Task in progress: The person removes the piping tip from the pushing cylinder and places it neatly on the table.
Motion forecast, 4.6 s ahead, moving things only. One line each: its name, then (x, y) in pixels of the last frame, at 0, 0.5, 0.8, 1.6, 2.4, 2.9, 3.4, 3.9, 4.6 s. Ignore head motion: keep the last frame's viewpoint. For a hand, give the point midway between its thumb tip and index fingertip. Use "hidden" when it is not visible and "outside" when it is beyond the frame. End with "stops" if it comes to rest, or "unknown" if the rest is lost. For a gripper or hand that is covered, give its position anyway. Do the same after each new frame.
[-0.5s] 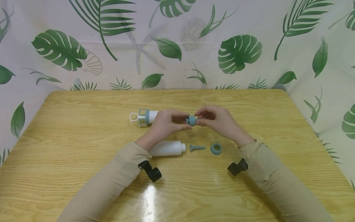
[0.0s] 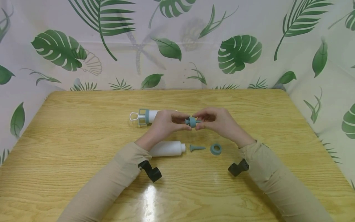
teal piping tip: (194, 122) (194, 122) (193, 120) (191, 114) (195, 111) (195, 113) (192, 116) (193, 119) (193, 119)
teal screw ring: (192, 122) (192, 122) (194, 120) (203, 116) (211, 113) (209, 116) (208, 118) (208, 120) (209, 121)
left hand: (195, 122) (194, 121) (194, 120) (193, 114) (198, 111) (200, 113) (197, 115) (196, 120) (196, 116)
right hand: (199, 121) (199, 121) (200, 120) (207, 116) (215, 113) (213, 115) (212, 117) (210, 119) (211, 119)

